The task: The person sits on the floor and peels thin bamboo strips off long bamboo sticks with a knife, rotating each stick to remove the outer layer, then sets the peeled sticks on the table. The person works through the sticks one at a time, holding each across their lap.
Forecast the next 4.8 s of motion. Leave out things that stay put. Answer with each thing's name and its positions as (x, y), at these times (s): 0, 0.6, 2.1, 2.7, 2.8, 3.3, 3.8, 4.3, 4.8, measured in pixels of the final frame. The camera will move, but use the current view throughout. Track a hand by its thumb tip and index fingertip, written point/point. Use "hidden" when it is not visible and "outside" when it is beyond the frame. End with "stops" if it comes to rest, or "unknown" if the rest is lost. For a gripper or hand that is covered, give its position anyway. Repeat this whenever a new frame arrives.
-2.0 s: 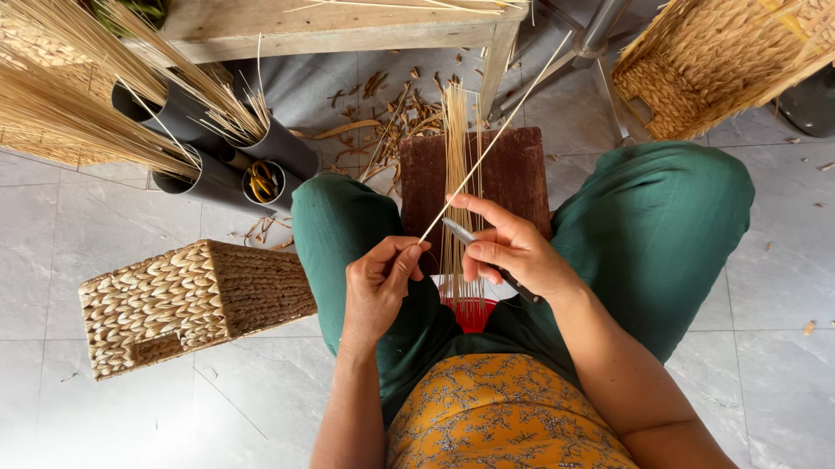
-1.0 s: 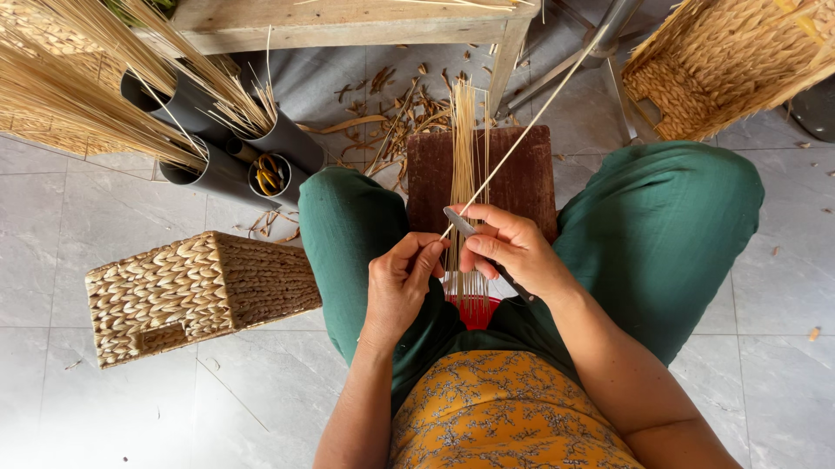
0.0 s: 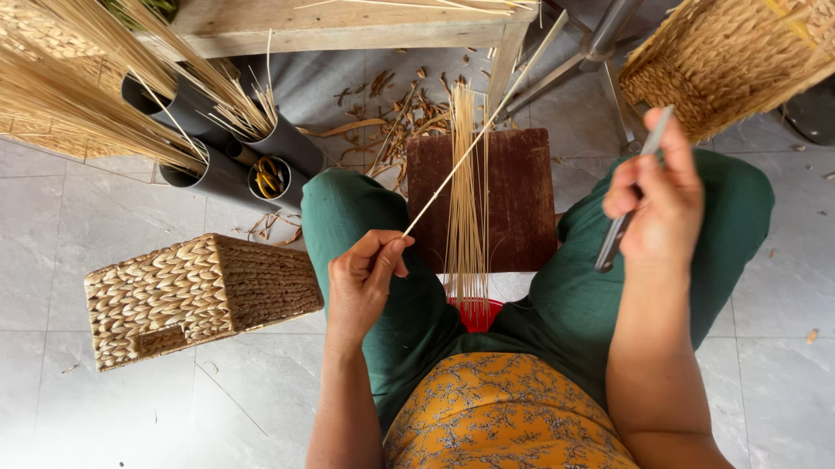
small knife with black handle: (634, 190) (494, 235) (548, 208) (503, 243) (519, 231) (614, 198) (496, 251) (631, 194) (529, 234)
thin bamboo stick: (470, 149) (478, 178) (494, 135) (514, 146) (519, 160) (467, 163) (498, 182) (394, 217) (456, 217)
left hand: (400, 239)/(408, 240) (429, 245)/(433, 237) (440, 245)/(459, 251) (443, 248)/(460, 258) (439, 250)/(455, 261) (404, 252)/(418, 256) (432, 255)/(438, 257) (355, 259)/(365, 255) (419, 243)/(421, 241)
right hand: (646, 156)/(659, 112) (483, 233)/(475, 184) (554, 183)/(560, 147) (490, 226)/(476, 200) (509, 211)/(495, 184) (622, 161)/(622, 122) (476, 232)/(458, 208) (636, 151)/(631, 123) (514, 209)/(492, 186)

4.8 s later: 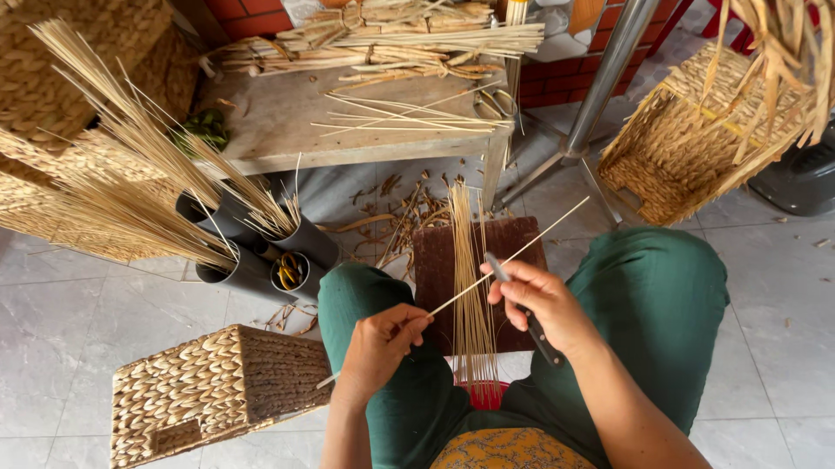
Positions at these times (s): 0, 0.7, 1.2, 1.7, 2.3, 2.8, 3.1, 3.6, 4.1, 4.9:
small knife with black handle: (522, 309) (493, 164) (438, 142) (492, 251) (508, 253) (525, 238) (515, 260) (505, 303) (577, 264) (510, 313)
thin bamboo stick: (457, 296) (502, 125) (419, 114) hidden hidden hidden hidden hidden hidden hidden
thin bamboo stick: hidden hidden hidden (475, 253) (492, 251) (497, 232) (477, 234) (495, 234) (468, 276) (429, 311)
left hand: (425, 321)/(427, 319) (428, 219)/(428, 216) (393, 198)/(392, 196) (404, 210)/(405, 207) (421, 220)/(422, 219) (480, 275)/(476, 259) (474, 266)/(483, 260) (442, 323)/(449, 312) (391, 339)/(398, 336) (396, 347)/(403, 334)
right hand: (505, 287)/(486, 268) (488, 125)/(489, 113) (424, 108)/(419, 106) (467, 246)/(481, 247) (482, 233)/(484, 229) (502, 216)/(501, 215) (508, 223)/(494, 214) (483, 280)/(462, 267) (574, 234)/(562, 213) (497, 285)/(485, 271)

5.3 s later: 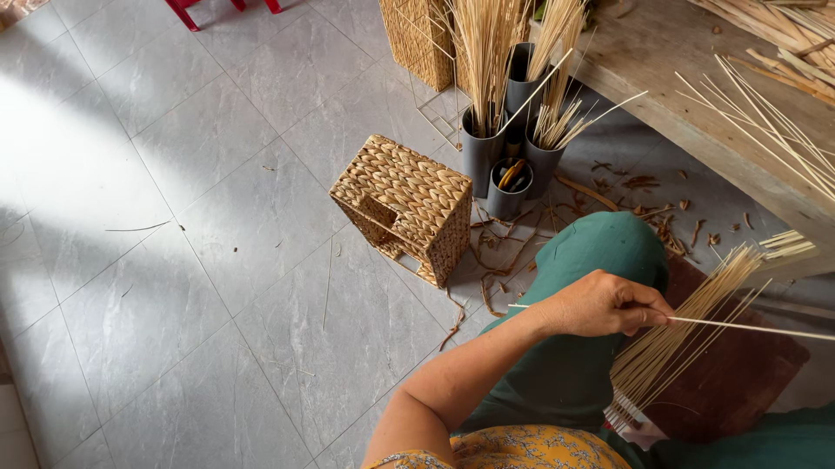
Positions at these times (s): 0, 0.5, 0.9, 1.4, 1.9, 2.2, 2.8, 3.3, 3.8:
small knife with black handle: (752, 406) (706, 394) (727, 399) (756, 407) (788, 416) outside (824, 437) outside (768, 419)
thin bamboo stick: (698, 322) (699, 332) (686, 334) (704, 324) (791, 360) (826, 334) (830, 379) (822, 340) outside
left hand: (665, 324)/(676, 320) (665, 337)/(675, 329) (664, 336)/(672, 331) (668, 328)/(673, 325) (676, 341)/(682, 338) (682, 323)/(688, 326) (681, 349)/(688, 356) (668, 331)/(678, 335) (730, 377)/(736, 379)
right hand: (828, 395)/outside (702, 363)/(699, 327) (805, 374)/(803, 347) (812, 397)/(821, 357) (808, 389)/(800, 357) outside (833, 406)/(820, 370) outside (770, 395)/(745, 366)

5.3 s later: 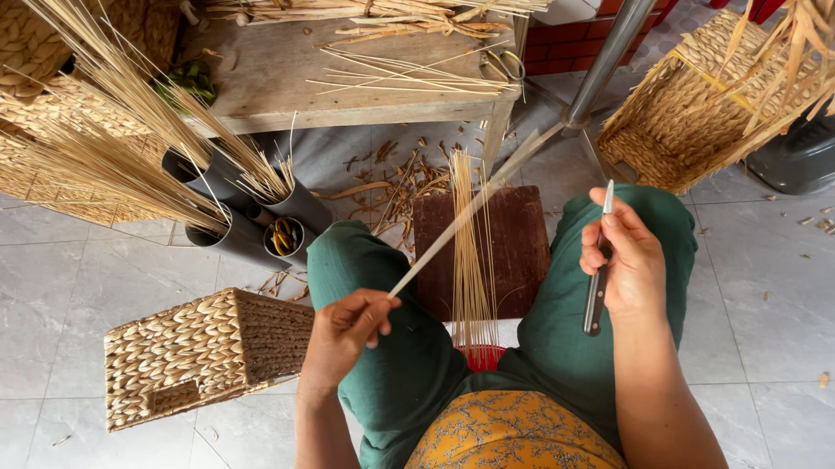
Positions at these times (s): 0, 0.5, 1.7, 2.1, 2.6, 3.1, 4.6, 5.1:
small knife with black handle: (600, 258) (488, 356) (504, 310) (594, 261) (517, 311) (555, 281) (585, 269) (494, 319)
thin bamboo stick: (450, 231) (325, 276) (493, 266) (479, 278) (491, 262) (479, 277) (446, 278) (478, 274)
left hand: (385, 303)/(395, 302) (362, 283)/(360, 273) (455, 297)/(455, 287) (441, 301)/(441, 291) (453, 301)/(455, 297) (439, 306)/(444, 302) (418, 304)/(422, 302) (448, 304)/(451, 301)
right hand: (610, 219)/(596, 200) (479, 353)/(449, 338) (491, 291)/(473, 274) (593, 234)/(578, 216) (501, 296)/(481, 267) (546, 255)/(529, 237) (587, 235)/(573, 210) (478, 300)/(458, 283)

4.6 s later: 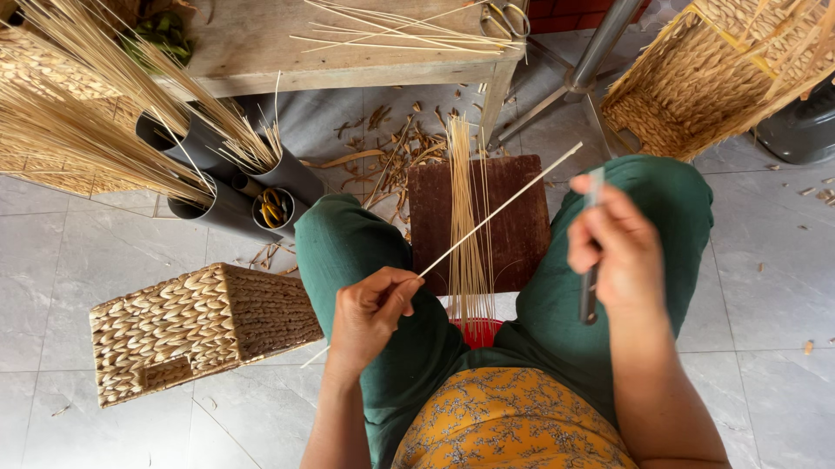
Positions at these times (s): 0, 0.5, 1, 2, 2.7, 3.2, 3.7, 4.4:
small knife with black handle: (591, 246) (494, 298) (504, 284) (579, 246) (640, 202) (579, 241) (576, 237) (511, 259)
thin bamboo stick: (444, 255) (478, 251) (484, 245) (470, 262) (428, 234) (442, 217) (447, 216) (458, 238)
left hand: (414, 283)/(418, 282) (445, 284)/(449, 281) (444, 284)/(445, 282) (426, 294)/(430, 292) (387, 278)/(392, 277) (406, 263)/(411, 262) (414, 260)/(418, 260) (420, 269)/(424, 266)
right hand: (596, 210)/(581, 183) (477, 278)/(456, 261) (491, 268)/(471, 249) (575, 217)/(558, 197) (665, 163)/(657, 138) (584, 201)/(586, 180) (578, 200)/(567, 181) (499, 234)/(483, 214)

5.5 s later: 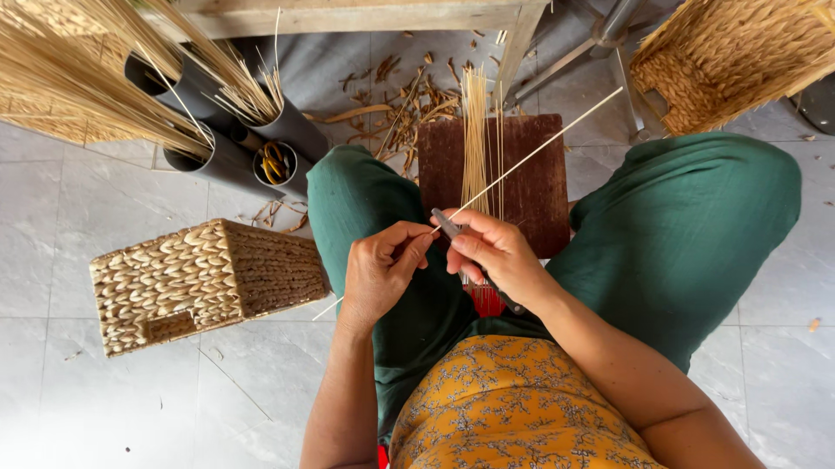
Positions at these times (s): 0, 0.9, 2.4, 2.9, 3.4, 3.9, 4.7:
small knife with black handle: (478, 261) (553, 235) (540, 244) (489, 257) (625, 194) (478, 268) (490, 250)
right hand: (458, 239)/(438, 219) (545, 206)/(531, 176) (528, 218)/(515, 179) (474, 233)/(452, 211) (636, 154)/(632, 125) (457, 249)/(435, 221) (477, 225)/(457, 205)

